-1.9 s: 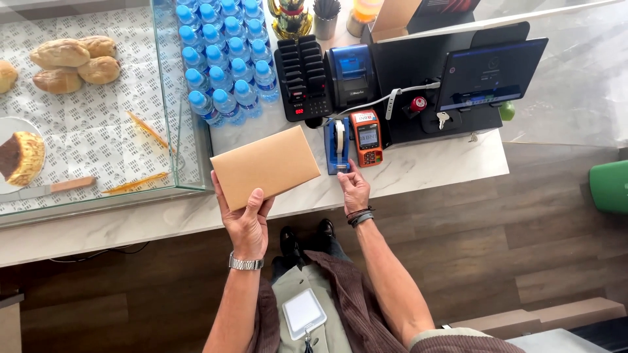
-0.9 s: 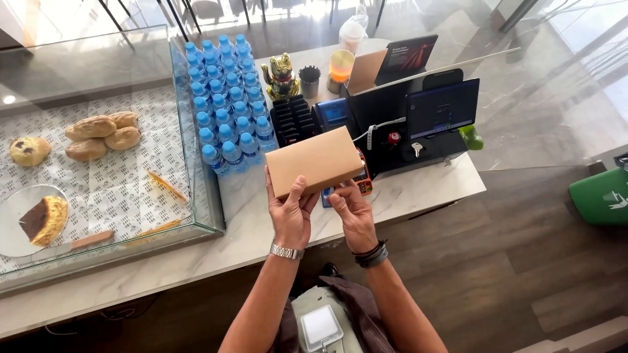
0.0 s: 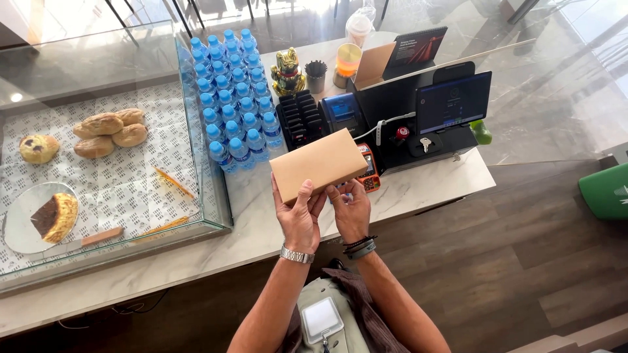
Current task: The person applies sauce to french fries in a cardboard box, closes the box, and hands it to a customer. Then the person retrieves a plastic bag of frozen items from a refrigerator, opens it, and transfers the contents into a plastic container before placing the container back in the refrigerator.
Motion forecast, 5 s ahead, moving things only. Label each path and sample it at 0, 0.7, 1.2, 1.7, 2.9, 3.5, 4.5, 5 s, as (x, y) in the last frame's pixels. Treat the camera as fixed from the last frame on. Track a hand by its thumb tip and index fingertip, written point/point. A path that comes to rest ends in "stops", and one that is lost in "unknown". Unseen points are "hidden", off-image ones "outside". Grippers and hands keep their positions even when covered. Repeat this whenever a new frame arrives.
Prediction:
brown cardboard takeaway box: (318, 166) (322, 162) (334, 163) (374, 192) (503, 210) (322, 125) (302, 52) outside
left hand: (309, 181)/(272, 171) (318, 176)/(277, 169) (325, 182)/(290, 169) (360, 197)/(332, 182) (414, 212)/(432, 207) (258, 130)/(293, 120) (244, 92)/(276, 83) (282, 152)/(277, 176)
right hand: (328, 185)/(337, 195) (332, 182)/(331, 185) (343, 186)/(335, 190) (404, 214)/(388, 205) (548, 245)/(527, 224) (348, 151)/(353, 149) (320, 75)/(329, 79) (294, 170)/(284, 177)

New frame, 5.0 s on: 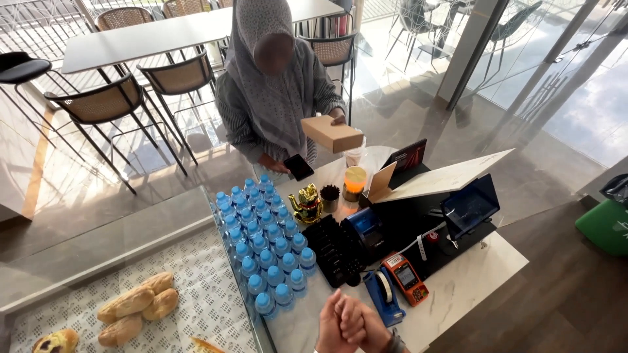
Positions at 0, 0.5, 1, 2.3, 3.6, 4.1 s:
left hand: (341, 289)/(346, 319) (365, 336)/outside outside unknown
right hand: (349, 301)/(342, 313) (377, 337)/(379, 352) outside unknown

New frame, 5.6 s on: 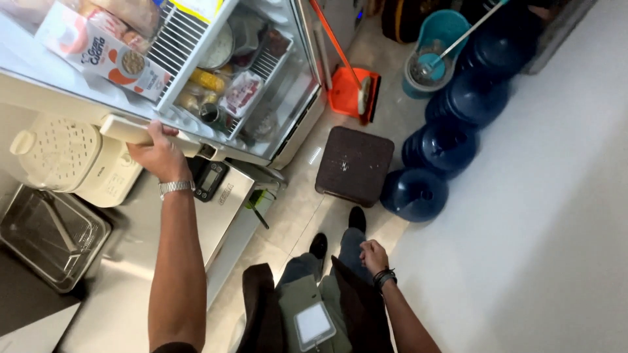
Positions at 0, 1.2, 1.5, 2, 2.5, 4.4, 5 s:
glass refrigerator door: (186, 74) (218, 16) (260, 43) (273, 60) (270, 64) (231, 124) (218, 119)
dark brown plastic stool: (354, 166) (354, 166) (354, 166) (352, 175) (352, 175) (319, 209) (294, 256)
left hand: (159, 124)/(148, 128) (149, 129)/(141, 130) (138, 137)/(123, 141) (136, 147)/(144, 163) (137, 148)/(143, 163) (141, 123)/(151, 123) (154, 115)/(163, 122)
right hand: (363, 243)/(360, 246) (418, 240)/(422, 244) (384, 208)/(386, 207) (378, 186)/(392, 175) (380, 184)/(392, 174) (326, 229)/(336, 216) (311, 249)/(337, 242)

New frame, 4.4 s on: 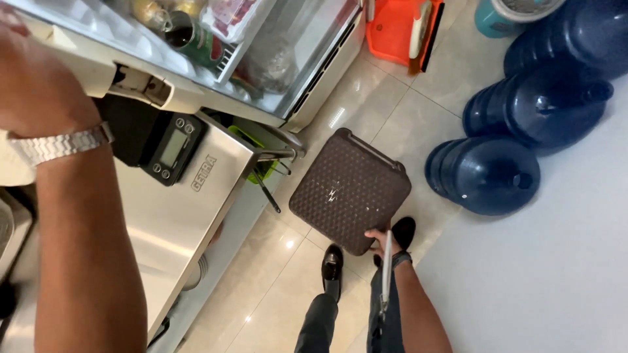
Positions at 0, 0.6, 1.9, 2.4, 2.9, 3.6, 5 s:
glass refrigerator door: (206, 49) outside outside outside outside (393, 33) (393, 33)
dark brown plastic stool: (348, 193) (312, 250) (281, 301) (281, 301) (281, 301) hidden hidden
clear plastic bag of frozen food: (269, 61) (269, 61) (269, 61) (269, 61) (269, 61) (269, 61) (273, 47)
left hand: (1, 33)/(25, 34) outside outside (181, 121)/(159, 90) (327, 203)/(332, 196) (310, 114)/(304, 110) (284, 81)/(256, 83)
right hand: (364, 231)/(377, 210) (340, 257)/(377, 246) (235, 24)/(221, 13) (172, 80)/(161, 21) outside (306, 73)/(302, 64) (301, 46)/(302, 34)

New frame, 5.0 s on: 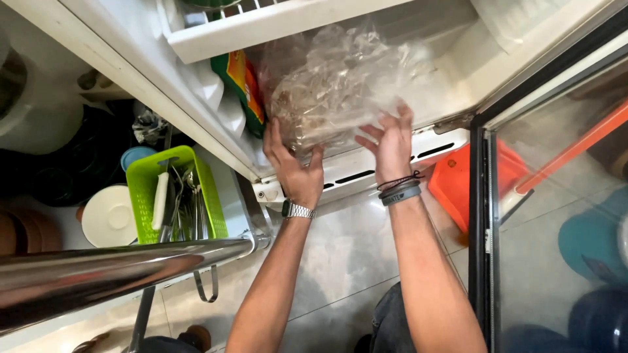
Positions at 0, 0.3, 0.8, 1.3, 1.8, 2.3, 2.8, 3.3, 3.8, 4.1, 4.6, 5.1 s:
clear plastic bag of frozen food: (339, 88) (337, 86) (332, 84) (330, 94) (353, 118) (395, 132) (356, 125) (328, 82) (320, 80) (320, 86) (315, 104) (313, 105)
left hand: (317, 147)/(273, 119) (321, 145)/(268, 127) (317, 149)/(272, 117) (314, 162)/(270, 125) (302, 175)/(294, 154) (343, 188)/(320, 161) (326, 176)/(292, 156) (289, 105)/(255, 93) (301, 117)/(260, 99) (314, 147)/(266, 119) (315, 183)/(280, 153) (318, 186)/(286, 152)
right hand: (379, 118)/(389, 105) (327, 135)/(363, 101) (335, 107)/(386, 61) (355, 110)/(366, 83) (421, 133)/(419, 135) (457, 151)/(442, 132) (419, 145)/(404, 123) (356, 116)/(368, 91) (331, 128)/(349, 105) (337, 130)/(346, 114) (347, 135)/(344, 121) (345, 139)/(342, 129)

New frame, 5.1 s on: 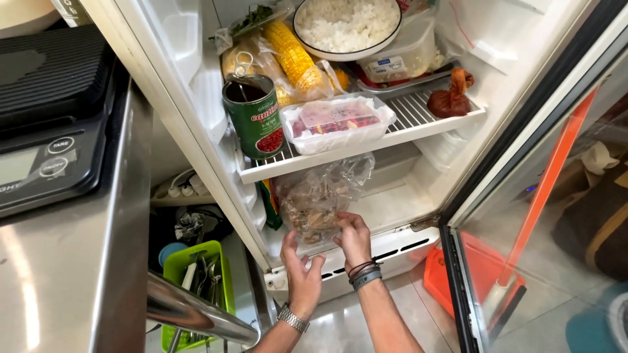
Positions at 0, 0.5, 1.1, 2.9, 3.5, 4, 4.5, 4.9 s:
clear plastic bag of frozen food: (316, 199) (321, 193) (337, 188) hidden hidden hidden hidden hidden
translucent lidded plastic container: (442, 149) (442, 149) (442, 149) outside outside outside outside outside
left hand: (320, 257)/(296, 232) (322, 220)/(291, 192) (331, 178)/(308, 165) unknown
right hand: (340, 223)/(337, 216) (339, 222)/(337, 214) (375, 168)/(373, 179) unknown

